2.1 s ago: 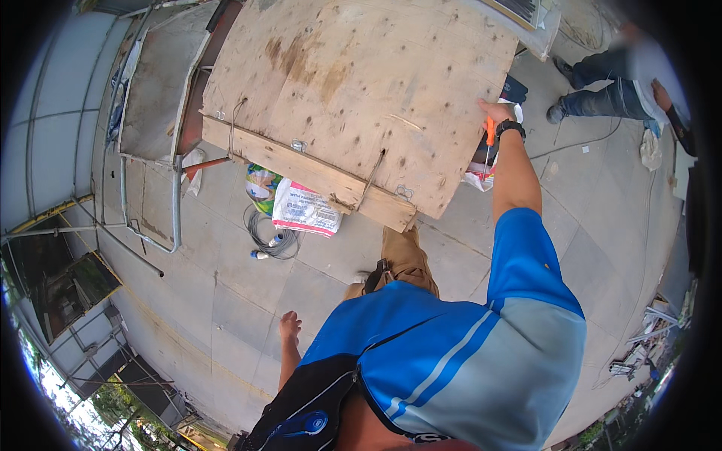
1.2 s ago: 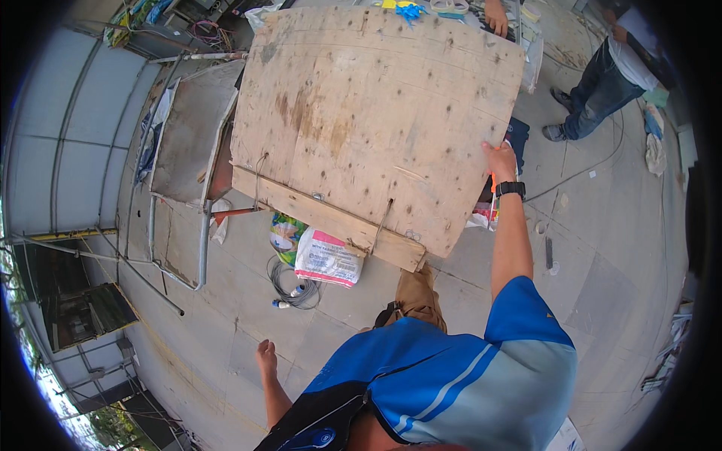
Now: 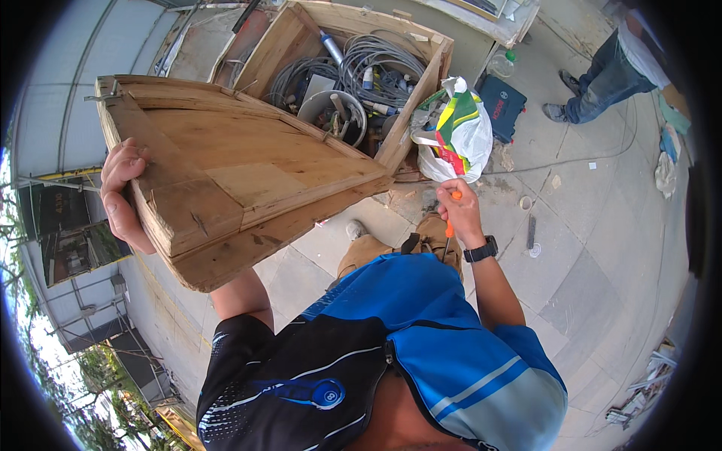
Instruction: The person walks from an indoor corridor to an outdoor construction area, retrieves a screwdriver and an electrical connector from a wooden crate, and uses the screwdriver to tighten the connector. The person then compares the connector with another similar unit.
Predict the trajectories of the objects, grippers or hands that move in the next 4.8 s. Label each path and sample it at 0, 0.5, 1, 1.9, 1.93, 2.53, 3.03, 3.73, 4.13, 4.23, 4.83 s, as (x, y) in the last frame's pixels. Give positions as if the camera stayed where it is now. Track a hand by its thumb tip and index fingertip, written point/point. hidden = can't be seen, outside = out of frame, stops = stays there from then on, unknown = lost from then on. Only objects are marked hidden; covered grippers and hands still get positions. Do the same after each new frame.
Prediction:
plywood crate lid: (226, 169) (211, 216) (213, 190) (245, 249) (247, 253) hidden hidden hidden (233, 238) (233, 236) (230, 223)
orange-handled screwdriver: (451, 223) (479, 182) (435, 64) (370, 63) (372, 69) (388, 123) (388, 118) (379, 111) (364, 96) (364, 98) (357, 65)
short cable with blue-and-white connectors: hidden hidden hidden (377, 103) (377, 103) (377, 103) (377, 103) (377, 103) (383, 107) (381, 110) (371, 82)
left hand: (107, 211)/(135, 166) (125, 265)/(141, 229) (100, 275)/(90, 246) (132, 383)/(139, 393) (136, 390)/(143, 398) unknown
right hand: (436, 190)/(439, 188) (464, 160)/(467, 161) (413, 55)/(413, 52) (364, 70)/(368, 67) (367, 76)/(371, 72) (390, 126)/(387, 122) (385, 125)/(384, 120) (372, 112)/(375, 107) (364, 101)/(363, 96) (362, 103)/(361, 97) (347, 70)/(351, 70)

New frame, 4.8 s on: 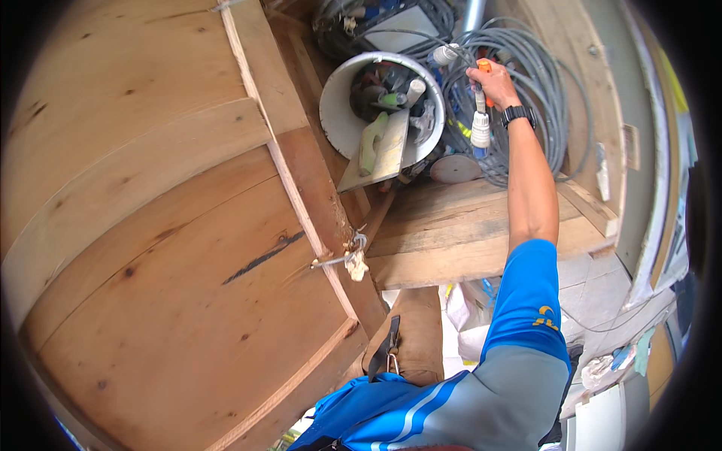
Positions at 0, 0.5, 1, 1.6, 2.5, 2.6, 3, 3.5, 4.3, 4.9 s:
plywood crate lid: (164, 237) (116, 374) outside outside outside outside (461, 426) (510, 261) (470, 219) (470, 219)
orange-handled screwdriver: (486, 79) hidden outside outside outside outside outside outside outside outside
short cable with blue-and-white connectors: (479, 118) outside outside outside outside outside outside outside (358, 439) (247, 434)
right hand: (467, 71)/(472, 73) outside/(611, 437) outside outside outside outside outside outside outside unknown

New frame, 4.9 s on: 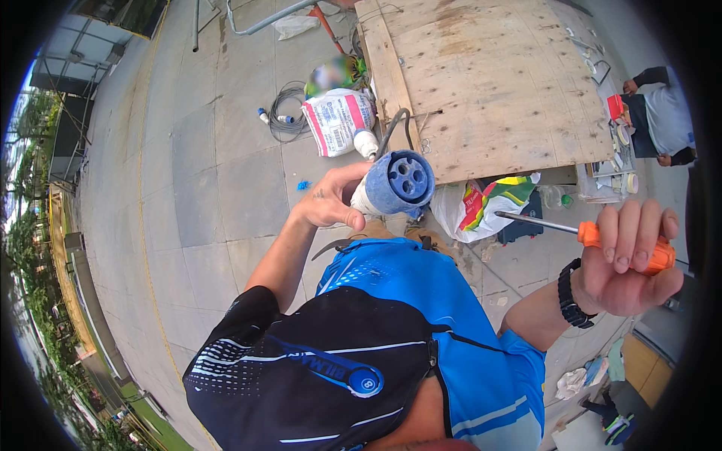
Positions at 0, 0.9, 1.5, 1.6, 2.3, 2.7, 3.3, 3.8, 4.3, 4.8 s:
orange-handled screwdriver: (592, 235) (462, 237) (467, 192) (464, 199) (424, 200) (412, 202) (360, 211) (333, 205) (356, 203) (366, 210)
short cable with blue-and-white connectors: (386, 187) (339, 207) (350, 207) (341, 201) (321, 208) (317, 211) (272, 174) (282, 168) (312, 169) (317, 169)
left hand: (361, 231)/(389, 170) (336, 238)/(330, 178) (325, 220)/(342, 187) (315, 214)/(337, 183) (291, 218)/(320, 189) (289, 220)/(315, 192) (262, 165)/(245, 119) (265, 146)/(271, 145) (297, 147)/(305, 149) (308, 147)/(309, 148)
right hand: (668, 281)/(664, 220) (648, 340)/(660, 319) (578, 193)/(532, 180) (576, 206)/(533, 192) (546, 222)/(492, 194) (520, 213)/(469, 194) (374, 234)/(368, 204) (352, 215)/(337, 197) (368, 215)/(368, 185) (374, 229)/(363, 195)

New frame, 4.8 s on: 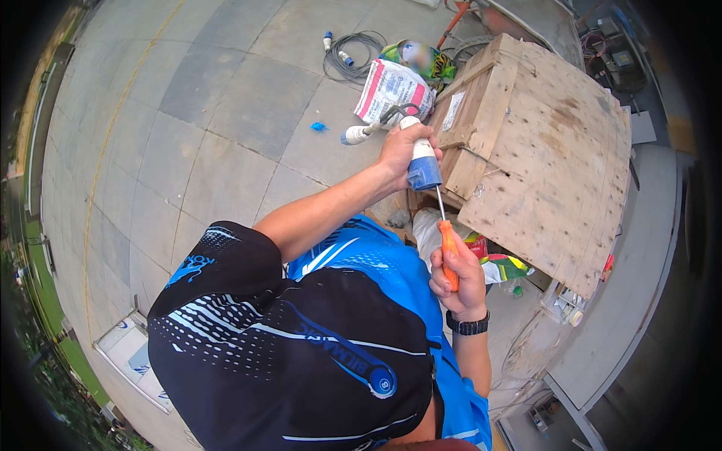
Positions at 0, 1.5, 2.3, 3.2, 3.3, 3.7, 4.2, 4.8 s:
orange-handled screwdriver: (447, 232) (449, 224) (440, 224) (454, 192) (453, 193) (446, 197) (441, 208) (434, 206)
short cable with blue-and-white connectors: (420, 156) (422, 148) (414, 145) (395, 138) (395, 140) (391, 139) stops
left hand: (430, 132)/(426, 131) (433, 122)/(431, 125) (424, 115)/(423, 119) (391, 108)/(399, 118) (391, 107)/(398, 116) (386, 105)/(395, 117) (397, 101)/(397, 105) (397, 98)/(397, 104)
right hand: (441, 252)/(456, 220) (448, 253)/(451, 224) (444, 246)/(459, 217) (465, 240)/(474, 216) (464, 237)/(475, 213) (459, 231)/(473, 208) (453, 243)/(447, 211) (431, 235)/(446, 209)

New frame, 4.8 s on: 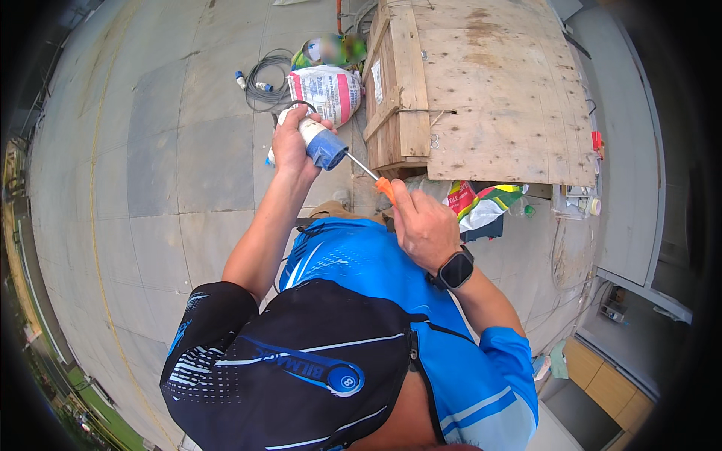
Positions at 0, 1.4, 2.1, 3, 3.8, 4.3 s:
orange-handled screwdriver: (382, 186) (385, 181) (371, 173) (397, 192) (370, 195) (369, 191)
short cable with blue-and-white connectors: (317, 140) (315, 133) (290, 141) (299, 196) (287, 219) (284, 216)
left hand: (303, 106)/(307, 111) (295, 102)/(305, 108) (271, 118)/(272, 121) (269, 187)/(274, 186) (252, 221)/(263, 216) (248, 221)/(259, 215)
right hand: (394, 213)/(395, 182) (412, 206)/(400, 184) (390, 194)/(376, 166) (421, 195)/(410, 180) (408, 198)/(399, 179) (407, 187)/(399, 163)

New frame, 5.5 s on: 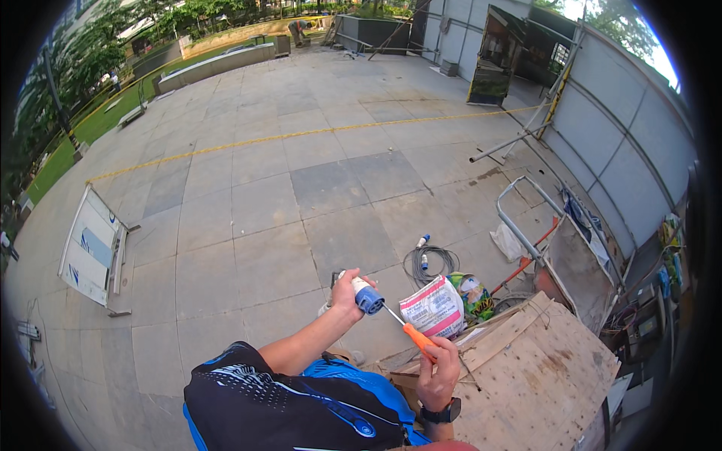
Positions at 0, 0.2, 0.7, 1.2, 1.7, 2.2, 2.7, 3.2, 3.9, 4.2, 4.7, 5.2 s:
orange-handled screwdriver: (411, 331) (414, 327) (411, 327) (419, 334) (373, 358) (324, 366) (268, 391) (250, 401) (246, 389) (248, 390) (257, 388) (267, 394)
short cable with blue-and-white connectors: (363, 293) (366, 287) (362, 287) (368, 291) (312, 325) (277, 334) (256, 338) (247, 342) (243, 339) (242, 338) (241, 342) (244, 345)
left hand: (357, 268)/(361, 275) (358, 263)/(362, 271) (357, 263)/(362, 271) (357, 267)/(362, 273) (298, 304)/(302, 307) (259, 314)/(270, 319) (242, 319)/(254, 323) (234, 321)/(246, 326) (228, 317)/(239, 323) (228, 315)/(239, 322) (226, 316)/(236, 323) (234, 319)/(240, 323)
right hand: (421, 353)/(433, 340) (426, 347)/(436, 341) (423, 349)/(437, 339) (441, 353)/(446, 342) (399, 375)/(408, 360) (346, 386)/(352, 372) (290, 416)/(289, 408) (271, 428)/(269, 420) (263, 416)/(261, 406) (267, 420)/(256, 411) (269, 414)/(276, 388) (280, 420)/(269, 400)

